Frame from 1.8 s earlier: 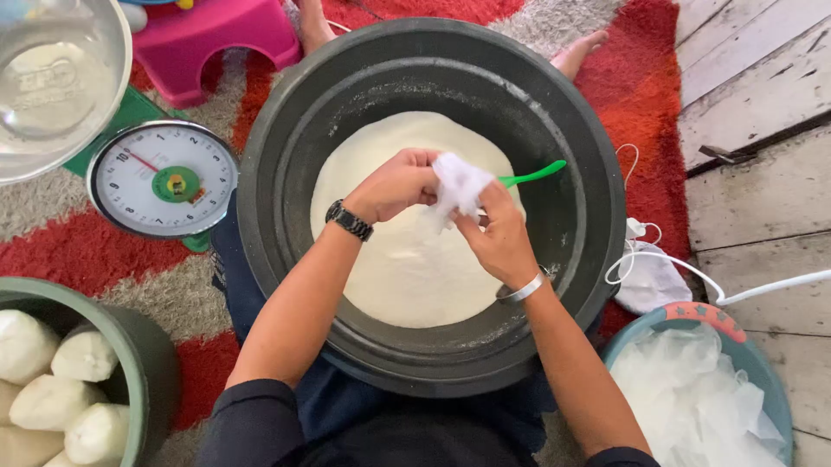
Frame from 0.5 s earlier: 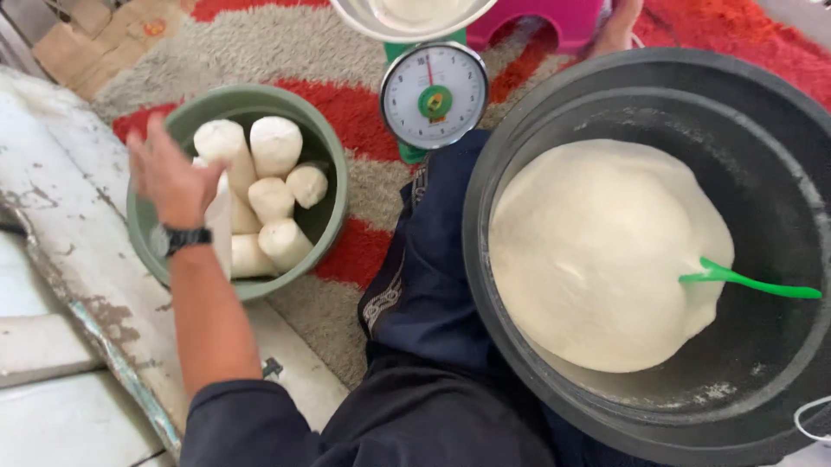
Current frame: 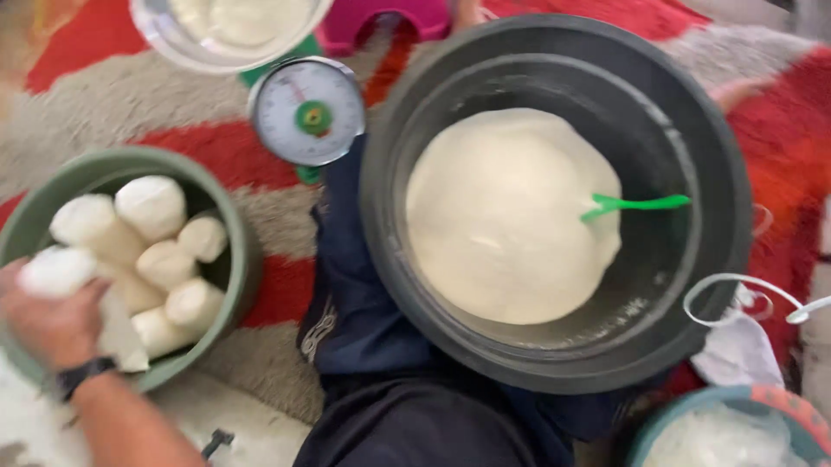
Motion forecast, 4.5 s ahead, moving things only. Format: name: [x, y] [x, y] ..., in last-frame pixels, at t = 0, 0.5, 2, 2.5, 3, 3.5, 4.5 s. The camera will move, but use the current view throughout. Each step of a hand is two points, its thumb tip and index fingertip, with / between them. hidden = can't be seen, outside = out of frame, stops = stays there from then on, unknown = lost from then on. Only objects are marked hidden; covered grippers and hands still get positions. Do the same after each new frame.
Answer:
knotted plastic bag of sugar: [86, 301] [201, 191] [619, 177] [589, 173] [598, 165] [595, 168] [597, 172]
left hand: [104, 284]/[52, 266] [200, 193]/[217, 167] [611, 200]/[634, 142] [588, 161]/[590, 158] [593, 145]/[593, 143] [596, 161]/[595, 167] [595, 157]/[602, 153]

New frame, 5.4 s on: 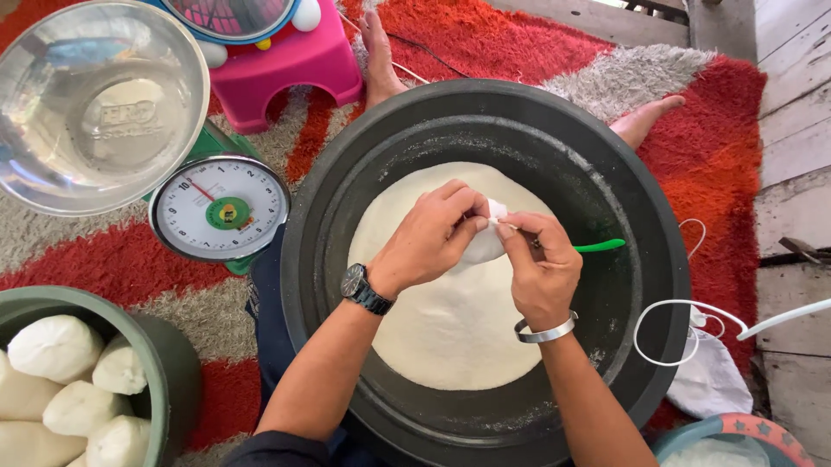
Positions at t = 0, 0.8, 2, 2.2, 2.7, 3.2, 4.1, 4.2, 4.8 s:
left hand: [484, 224]/[484, 218] [477, 233]/[485, 218] [483, 233]/[489, 228] [484, 234]/[489, 232] [486, 234]/[488, 232] [487, 238]/[484, 233] [486, 238]/[489, 218] [490, 240]/[493, 224] [477, 220]/[482, 215]

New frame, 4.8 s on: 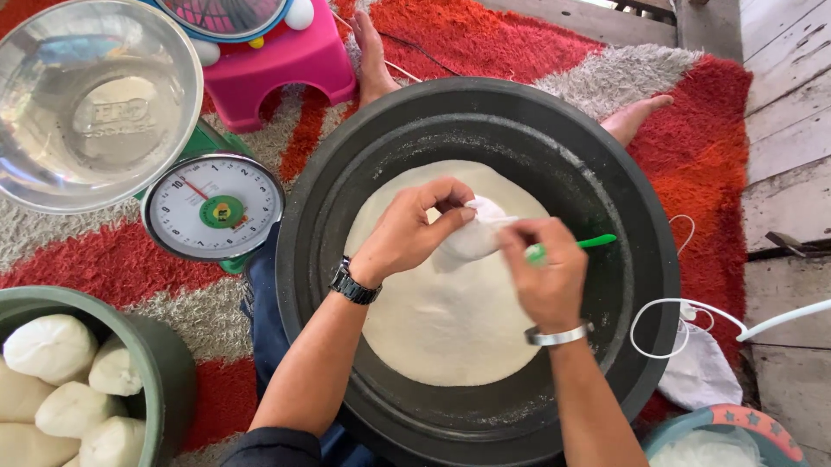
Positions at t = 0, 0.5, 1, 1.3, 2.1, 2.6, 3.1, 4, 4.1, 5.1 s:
left hand: [469, 214]/[474, 209] [463, 219]/[477, 215] [460, 225]/[466, 224] [461, 230]/[474, 230] [465, 223]/[471, 224] [479, 231]/[477, 231] [475, 238]/[472, 229] [472, 234]/[466, 231] [473, 233]/[469, 234] [468, 218]/[467, 213]
right hand: [497, 232]/[506, 227] [477, 229]/[482, 225] [491, 224]/[492, 222] [492, 228]/[491, 222] [492, 230]/[494, 231] [491, 230]/[492, 232] [492, 230]/[494, 226] [494, 232]/[495, 230] [489, 232]/[489, 228] [493, 230]/[493, 222]

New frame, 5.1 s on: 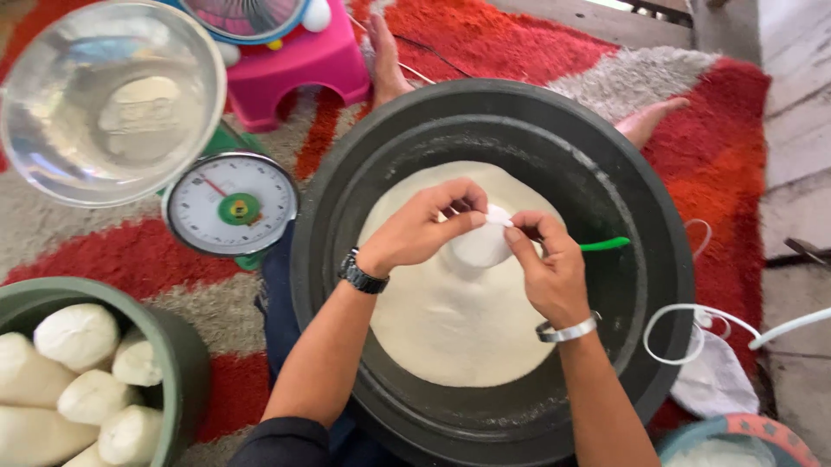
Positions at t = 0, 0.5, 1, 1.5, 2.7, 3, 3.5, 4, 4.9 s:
knotted plastic bag of sugar: [482, 240] [484, 241] [480, 237] [482, 241] [514, 254] [497, 271] [514, 265] [535, 235] [557, 198]
left hand: [485, 220]/[484, 215] [476, 219]/[492, 214] [486, 246]/[494, 193] [479, 224]/[493, 221] [513, 252]/[519, 213] [521, 262]/[528, 234] [534, 241]/[532, 239] [532, 219]/[549, 200] [498, 199]/[506, 188]
right hand: [509, 233]/[509, 225] [511, 229]/[516, 223] [509, 237]/[509, 226] [504, 244]/[519, 221] [530, 228]/[543, 224] [538, 224]/[552, 229] [557, 214]/[581, 218] [527, 221]/[507, 258] [620, 191]/[587, 183]

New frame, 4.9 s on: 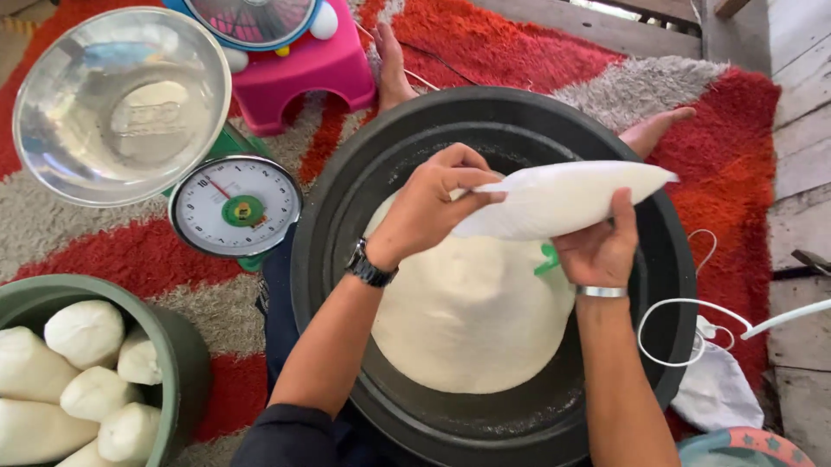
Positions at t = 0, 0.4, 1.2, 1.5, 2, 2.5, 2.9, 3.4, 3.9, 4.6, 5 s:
knotted plastic bag of sugar: [561, 198] [603, 194] [626, 192] [618, 193] [611, 200] [616, 200] [609, 204] [601, 211] [594, 214] [588, 216] [580, 220]
left hand: [499, 199]/[506, 187] [492, 205]/[498, 198] [496, 201]/[502, 194] [489, 206]/[495, 201] [487, 216]/[492, 211] [488, 218]/[492, 211] [484, 235]/[492, 230] [480, 248]/[486, 245] [481, 265]/[487, 264] [475, 267]/[478, 265] [469, 257]/[470, 258]
right hand: [626, 192]/[593, 184] [659, 193]/[649, 175] [677, 198]/[679, 177] [667, 195]/[677, 174] [662, 195]/[695, 177] [677, 196]/[699, 178] [683, 194]/[700, 174] [684, 193]/[685, 170] [678, 188]/[667, 164] [676, 182]/[652, 168] [671, 186]/[651, 177]

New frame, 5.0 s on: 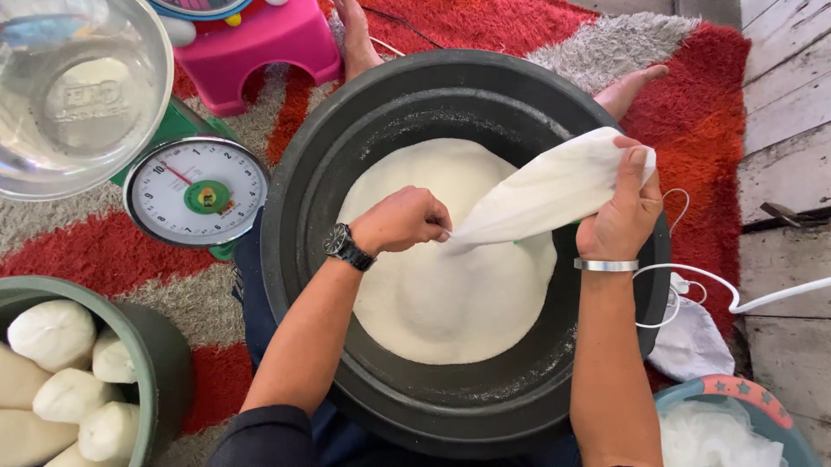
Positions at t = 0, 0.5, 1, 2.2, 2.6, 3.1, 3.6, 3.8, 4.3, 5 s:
knotted plastic bag of sugar: [552, 191] [552, 190] [555, 190] [538, 192] [517, 194] [514, 204] [516, 203] [518, 204] [515, 204] [477, 208]
left hand: [441, 237]/[443, 237] [440, 235]/[442, 241] [442, 236]/[443, 241] [429, 251]/[427, 253] [420, 256]/[420, 262] [427, 267]/[424, 273] [429, 271]/[427, 275] [428, 272]/[427, 275] [426, 271]/[425, 273] [491, 208]/[472, 188]
right hand: [642, 150]/[622, 142] [647, 149]/[625, 143] [649, 148]/[627, 139] [639, 165]/[605, 130] [581, 170]/[588, 137] [565, 174]/[577, 140] [573, 165]/[580, 139] [575, 166]/[584, 138] [569, 180]/[574, 141] [526, 215]/[490, 145]

